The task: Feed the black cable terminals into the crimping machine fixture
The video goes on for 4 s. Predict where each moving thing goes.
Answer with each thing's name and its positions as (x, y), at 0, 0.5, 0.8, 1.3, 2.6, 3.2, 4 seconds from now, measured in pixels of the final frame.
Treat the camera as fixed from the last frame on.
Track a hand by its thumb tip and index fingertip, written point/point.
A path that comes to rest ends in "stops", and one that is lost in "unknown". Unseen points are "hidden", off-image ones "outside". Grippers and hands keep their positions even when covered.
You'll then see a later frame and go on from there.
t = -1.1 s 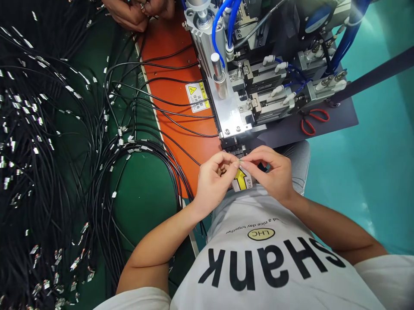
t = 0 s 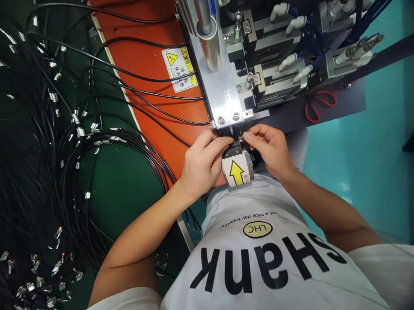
right hand: (243, 135)/(247, 139) (245, 136)/(248, 141) (245, 137)/(248, 140) (245, 137)/(249, 140) (245, 136)/(247, 139) (244, 136)/(245, 138) (249, 140)/(247, 147)

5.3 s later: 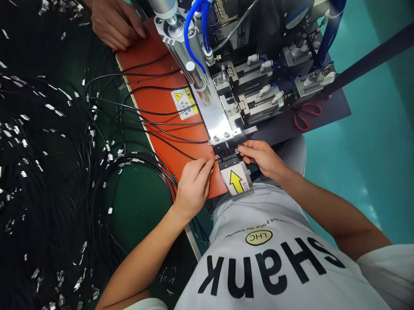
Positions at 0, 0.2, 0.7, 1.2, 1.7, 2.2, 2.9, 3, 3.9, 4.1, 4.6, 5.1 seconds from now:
black cable with stripped end: (178, 150) (177, 149) (184, 140) stops
black cable with stripped end: hidden hidden (152, 175) (165, 182) (163, 173) (172, 172) (162, 176) (162, 176) (162, 175) (165, 175) (167, 174) (166, 178)
left hand: (211, 174)/(218, 159) (205, 180)/(213, 164) (188, 206)/(196, 203) (207, 231)/(206, 228) (210, 193)/(215, 188) (229, 197)/(233, 198) (225, 182)/(226, 182) (224, 181)/(225, 181) (228, 182)/(224, 180) (231, 183)/(226, 173) (226, 177)/(227, 176) (230, 180)/(227, 179)
right hand: (236, 147)/(239, 152) (242, 144)/(241, 153) (262, 153)/(259, 155) (266, 159)/(263, 162) (225, 195)/(224, 177) (244, 183)/(240, 186) (242, 185)/(230, 173) (242, 187)/(229, 174) (228, 182)/(232, 179) (230, 181)/(233, 181) (232, 179)/(233, 183) (234, 180)/(234, 184)

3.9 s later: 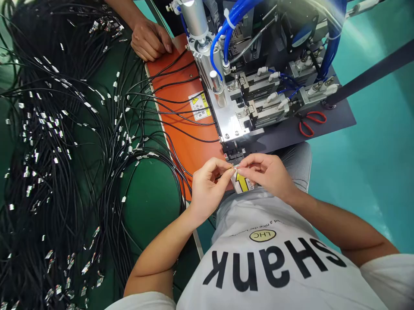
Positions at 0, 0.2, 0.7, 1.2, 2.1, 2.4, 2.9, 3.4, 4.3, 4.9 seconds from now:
black cable with stripped end: (180, 161) (183, 161) (184, 161) (183, 164) (184, 167) stops
right hand: (236, 171)/(240, 171) (238, 171)/(240, 172) (240, 171)/(240, 174) (241, 172)/(241, 175) (241, 171)/(241, 173) (241, 169)/(241, 171) (240, 168)/(240, 168) (240, 169)/(240, 168) (240, 168)/(241, 170) (244, 164)/(242, 165)

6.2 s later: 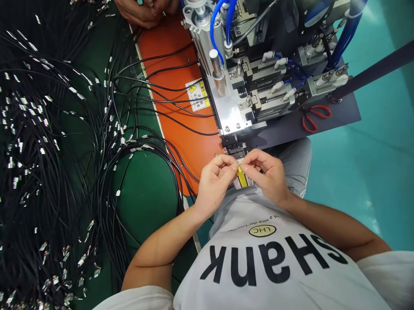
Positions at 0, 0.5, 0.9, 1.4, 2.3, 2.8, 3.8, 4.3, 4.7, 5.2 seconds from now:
black cable with stripped end: (184, 164) (184, 166) (185, 165) (186, 147) stops
left hand: (238, 164)/(236, 167) (239, 165)/(236, 167) (241, 166)/(238, 166) (233, 150)/(239, 145) stops
right hand: (242, 167)/(244, 168) (246, 164)/(242, 161) (245, 161)/(245, 165) (247, 141)/(249, 146) (246, 139)/(248, 144) (247, 138)/(248, 145) (247, 139)/(249, 145) (247, 138)/(249, 145) (247, 140)/(249, 142) (244, 138)/(248, 144)

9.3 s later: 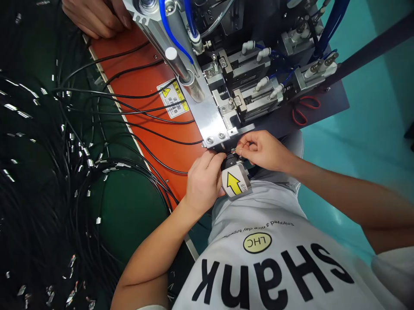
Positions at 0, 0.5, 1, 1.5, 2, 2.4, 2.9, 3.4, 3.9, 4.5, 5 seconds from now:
black cable with stripped end: (168, 167) (167, 166) (166, 165) (167, 165) (166, 166) (166, 166) (163, 163) (157, 162) (157, 160) (155, 168) (156, 159)
left hand: (220, 165)/(227, 157) (220, 165)/(227, 156) (220, 164)/(227, 156) (220, 164)/(226, 157) (219, 164)/(226, 156) (219, 164)/(225, 157) (212, 170)/(220, 160) (207, 183)/(211, 164) (202, 187)/(210, 168) (201, 191)/(210, 173) (206, 186)/(213, 168)
right hand: (236, 152)/(239, 154) (238, 148)/(239, 154) (236, 144)/(237, 151) (235, 150)/(237, 152) (236, 148)/(237, 152) (234, 147)/(236, 151) (243, 154)/(233, 151) (235, 149)/(238, 151) (235, 153)/(237, 158) (243, 163)/(240, 164) (241, 153)/(240, 157)

